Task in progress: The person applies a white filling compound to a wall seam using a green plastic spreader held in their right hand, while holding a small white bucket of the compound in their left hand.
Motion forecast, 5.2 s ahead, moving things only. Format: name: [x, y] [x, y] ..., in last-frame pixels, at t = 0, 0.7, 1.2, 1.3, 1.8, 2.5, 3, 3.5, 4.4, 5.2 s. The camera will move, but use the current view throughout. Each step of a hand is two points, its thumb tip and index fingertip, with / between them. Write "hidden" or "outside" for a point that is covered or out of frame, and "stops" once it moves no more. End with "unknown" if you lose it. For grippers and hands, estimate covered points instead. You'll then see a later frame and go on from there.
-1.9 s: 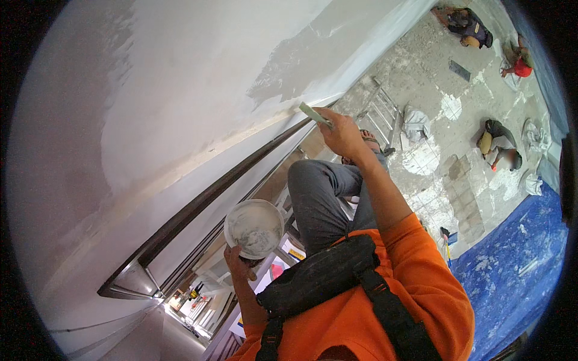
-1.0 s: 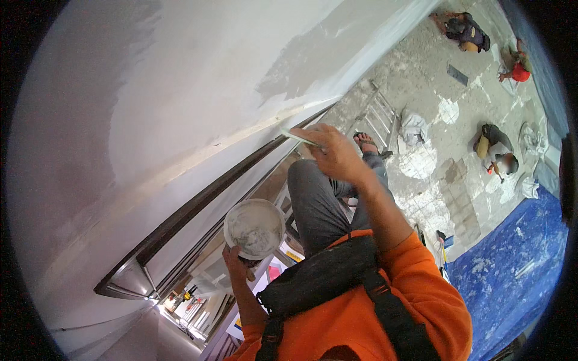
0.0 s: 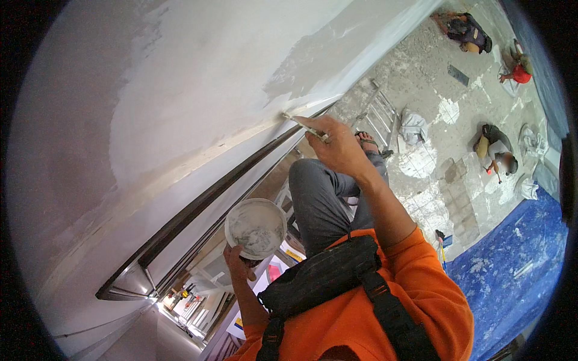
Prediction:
green plastic spreader: [306, 127] [321, 111] [321, 106] [322, 106] [317, 108] [306, 109] [297, 104] [246, 113] hidden [354, 169]
small white bucket of compound: [256, 228] [255, 228] [256, 229] [255, 229] [256, 228] [259, 219] [263, 212] [261, 213] [260, 217] [249, 223]
left hand: [241, 246]/[239, 233] [240, 246]/[238, 233] [240, 246]/[237, 235] [242, 248]/[238, 234] [239, 246]/[238, 233] [241, 239]/[239, 227] [244, 235]/[239, 225] [243, 232]/[242, 220] [245, 233]/[246, 222] [236, 242]/[237, 237]
right hand: [311, 135]/[301, 118] [327, 120]/[323, 109] [330, 114]/[324, 105] [330, 113]/[325, 105] [324, 115]/[322, 107] [319, 116]/[311, 105] [307, 114]/[299, 100] [268, 129]/[260, 102] unknown

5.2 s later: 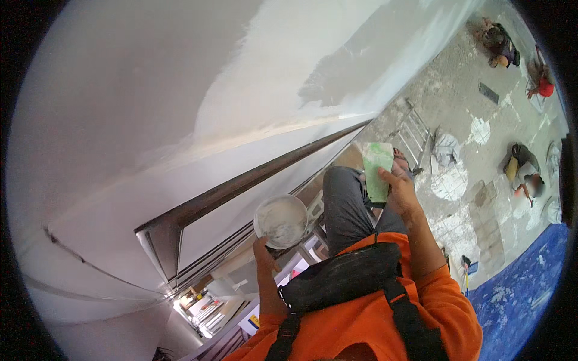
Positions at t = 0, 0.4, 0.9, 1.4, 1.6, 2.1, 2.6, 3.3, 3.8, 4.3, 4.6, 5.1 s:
green plastic spreader: [377, 171] [371, 164] [304, 141] [280, 153] [306, 147] [301, 137] [308, 132] [301, 134] [368, 138] [421, 183] [339, 146] [305, 146]
left hand: [266, 237]/[268, 233] [263, 241]/[266, 235] [268, 240]/[272, 231] [268, 234]/[272, 225] [270, 237]/[272, 227] [271, 234]/[277, 226] [272, 235]/[277, 227] [271, 236]/[276, 224] [270, 234]/[272, 225] [262, 239]/[265, 234] stops
right hand: [380, 170]/[375, 158] [373, 163]/[366, 152] [314, 163]/[301, 132] [298, 175]/[276, 139] [315, 159]/[293, 136] [311, 148]/[295, 131] [318, 145]/[307, 134] [312, 144]/[299, 129] [365, 143]/[360, 137] [417, 180]/[415, 180] [346, 158]/[339, 137] [318, 163]/[307, 132]

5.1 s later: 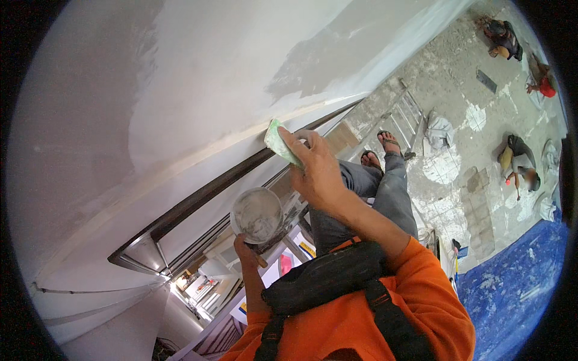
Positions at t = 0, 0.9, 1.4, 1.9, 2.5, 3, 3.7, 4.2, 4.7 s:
green plastic spreader: [283, 144] [294, 129] [299, 144] [277, 148] [322, 153] [283, 132] [274, 132] [300, 139] [294, 165]
right hand: [298, 163]/[284, 130] [312, 146]/[292, 127] [313, 156]/[291, 129] [301, 163]/[281, 141] [320, 162]/[312, 147] [281, 152]/[291, 113] [264, 150]/[289, 109] [294, 160]/[301, 122] [293, 181]/[290, 150]

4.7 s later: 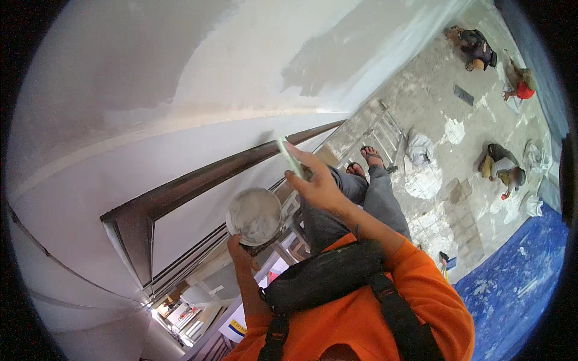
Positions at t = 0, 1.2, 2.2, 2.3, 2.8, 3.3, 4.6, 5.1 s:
green plastic spreader: [291, 158] [304, 146] [316, 122] [317, 120] [306, 120] [295, 119] [295, 129] [290, 130]
right hand: [290, 173]/[287, 144] [307, 159]/[302, 144] [322, 133]/[321, 118] [322, 132]/[321, 116] [313, 126]/[313, 119] [307, 125]/[304, 115] [307, 139]/[294, 118] [306, 139]/[286, 121]

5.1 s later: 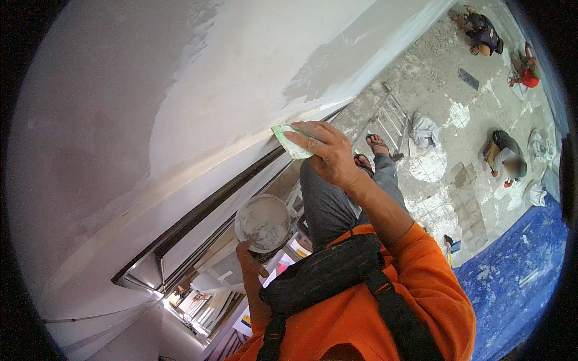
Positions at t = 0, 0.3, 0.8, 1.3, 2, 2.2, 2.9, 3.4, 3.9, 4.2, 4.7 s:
green plastic spreader: [294, 142] [310, 130] [307, 126] [304, 134] [345, 128] [334, 124] [318, 135] [295, 146] [329, 144] [337, 121] [320, 120]
small white bucket of compound: [263, 223] [262, 223] [263, 223] [263, 223] [261, 223] [259, 224] [256, 224] [257, 223] [255, 224] [252, 226] [251, 231]
left hand: [248, 242]/[252, 233] [247, 243]/[250, 235] [249, 241]/[251, 235] [250, 240]/[256, 228] [247, 241]/[250, 234] [246, 242]/[249, 233] [241, 243]/[245, 234] [243, 243]/[246, 233] [246, 248]/[246, 237] [241, 244]/[244, 238] [241, 250]/[244, 243]
right hand: [311, 149]/[289, 133] [321, 138]/[305, 122] [313, 132]/[307, 122] [315, 142]/[304, 129] [347, 135]/[345, 130] [335, 131]/[336, 126] [316, 131]/[318, 125] [291, 147]/[296, 131] [327, 142]/[324, 135] [335, 126]/[335, 121] [316, 128]/[319, 116]

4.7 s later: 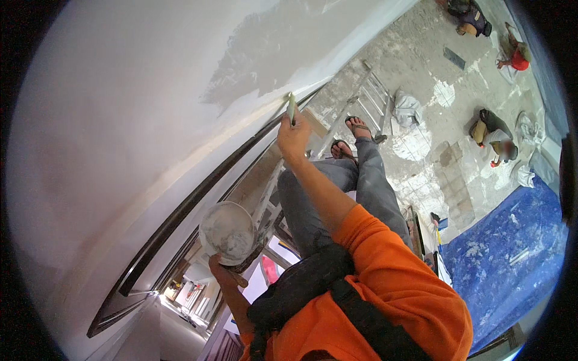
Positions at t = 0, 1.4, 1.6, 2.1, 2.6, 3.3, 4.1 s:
green plastic spreader: [292, 108] [292, 105] [297, 122] [304, 107] [300, 102] stops
right hand: [287, 118]/[290, 104] [285, 115]/[293, 98] [294, 134]/[295, 116] [307, 120]/[302, 99] [310, 113]/[294, 98] stops

